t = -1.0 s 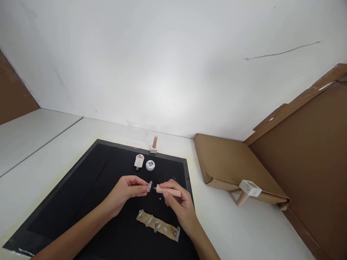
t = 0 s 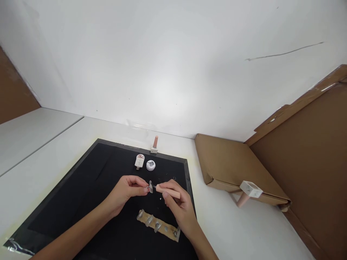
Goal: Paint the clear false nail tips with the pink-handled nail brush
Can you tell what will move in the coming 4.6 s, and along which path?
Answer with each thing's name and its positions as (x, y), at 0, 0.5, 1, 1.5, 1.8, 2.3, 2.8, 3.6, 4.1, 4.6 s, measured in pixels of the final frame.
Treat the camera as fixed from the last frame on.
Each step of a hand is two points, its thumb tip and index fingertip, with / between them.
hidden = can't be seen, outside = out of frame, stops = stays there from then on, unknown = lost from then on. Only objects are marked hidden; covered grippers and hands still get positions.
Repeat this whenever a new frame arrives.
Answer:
pink-handled nail brush: (166, 191) (166, 191) (167, 190) (167, 191) (167, 191) (173, 188) (168, 191) (167, 191) (168, 191) (169, 193)
right hand: (163, 190)/(158, 188) (163, 190)/(157, 188) (164, 189)/(157, 187) (164, 189)/(157, 187) (164, 189)/(157, 187) (169, 186)/(162, 183) (164, 189)/(158, 187) stops

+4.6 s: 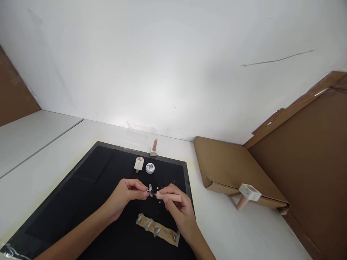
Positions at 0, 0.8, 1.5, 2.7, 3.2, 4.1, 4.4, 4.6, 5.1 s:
pink-handled nail brush: (168, 196) (168, 201) (167, 197) (171, 195) (171, 197) (172, 195) (173, 191) (169, 197) (172, 191)
clear false nail tip on stand: (151, 190) (149, 190) (147, 192) (150, 199) (151, 199) (152, 200) (152, 199) (152, 199) (149, 191)
right hand: (164, 193)/(159, 195) (164, 196)/(159, 199) (163, 197)/(157, 194) (168, 191)/(161, 194) (167, 192)/(163, 199) (167, 190)/(163, 199) (169, 188)/(163, 194) (166, 192)/(162, 201) (169, 187)/(164, 193)

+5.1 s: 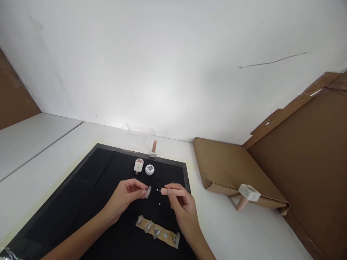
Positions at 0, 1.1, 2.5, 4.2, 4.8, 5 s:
pink-handled nail brush: (171, 192) (200, 234) (174, 242) hidden (192, 216) (168, 190)
clear false nail tip on stand: (148, 192) (132, 187) (155, 238) stops
clear false nail tip on stand: (177, 238) (177, 238) (177, 238) hidden (181, 226) (159, 202)
cardboard strip holding nail tips: (158, 232) (158, 232) (143, 229) hidden (145, 230) (145, 230)
left hand: (150, 191)/(148, 190) (137, 192)/(134, 189) (152, 237)/(153, 239) unknown
right hand: (168, 188)/(163, 194) (192, 244)/(185, 221) (167, 254)/(161, 238) unknown

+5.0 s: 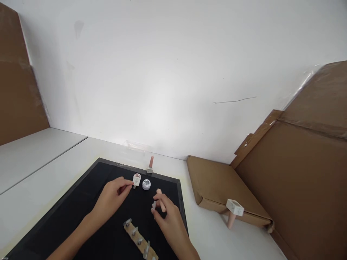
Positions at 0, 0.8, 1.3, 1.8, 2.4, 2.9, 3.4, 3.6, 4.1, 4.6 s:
pink-handled nail brush: (161, 199) (160, 199) (162, 198) (161, 202) (156, 210) (153, 212) (153, 211) (152, 211) (152, 209) (157, 204)
clear false nail tip on stand: (153, 207) (146, 203) stops
white square nail polish bottle: (136, 181) (136, 181) (138, 182) (134, 179) (137, 181) (138, 184) (139, 185) stops
left hand: (130, 185)/(134, 186) (131, 182)/(137, 176) (133, 184)/(135, 178) (130, 182)/(130, 174) (135, 183)/(134, 178) (137, 188)/(137, 181) (136, 190)/(137, 182) stops
right hand: (158, 210)/(153, 201) (160, 207)/(152, 197) (159, 201)/(153, 195) (159, 206)/(157, 190) (155, 214)/(150, 199) (153, 216)/(147, 202) (152, 215)/(146, 201) (152, 215)/(146, 200) (152, 212)/(147, 202) (159, 201)/(151, 200)

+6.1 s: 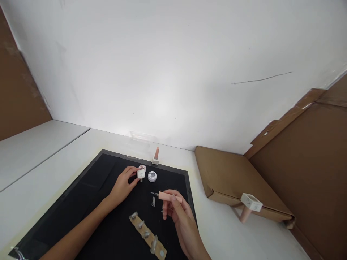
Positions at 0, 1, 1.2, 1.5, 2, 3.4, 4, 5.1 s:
pink-handled nail brush: (169, 197) (161, 195) (159, 196) (158, 198) (165, 210) (166, 214) (167, 206) (175, 198)
clear false nail tip on stand: (153, 201) (153, 201) (152, 200) (153, 202) (154, 213) (154, 217) (154, 216) (153, 211)
left hand: (138, 177)/(142, 172) (132, 175)/(138, 169) (132, 176)/(139, 172) (134, 177)/(141, 176) (151, 209)/(155, 207) (154, 216)/(154, 220) (156, 213)/(155, 220) (156, 209)/(154, 218)
right hand: (173, 192)/(163, 194) (158, 204)/(151, 196) (156, 207)/(150, 197) (156, 205)/(149, 200) (158, 216)/(153, 208) (153, 222)/(152, 210) (157, 218)/(156, 206) (171, 213)/(169, 200)

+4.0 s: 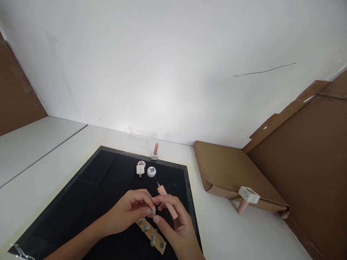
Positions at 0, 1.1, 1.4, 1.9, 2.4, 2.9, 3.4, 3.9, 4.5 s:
pink-handled nail brush: (167, 201) (174, 194) (184, 196) (180, 203) (178, 205) (171, 213) (170, 213) (172, 213) (172, 220)
clear false nail tip on stand: (153, 212) (153, 207) (149, 197) (152, 201) (154, 201) (152, 199) (153, 202) (152, 200) (153, 199)
left hand: (156, 208)/(155, 215) (155, 204)/(154, 213) (153, 195)/(152, 205) (154, 197)/(154, 201) (152, 194)/(152, 203) (151, 191)/(150, 200) (151, 192)/(149, 203) stops
right hand: (157, 213)/(156, 201) (171, 208)/(168, 195) (189, 197)/(178, 192) (185, 200)/(173, 202) (179, 204)/(173, 203) (168, 210)/(164, 210) (168, 211)/(164, 209) (168, 211)/(165, 210) (169, 214)/(164, 218)

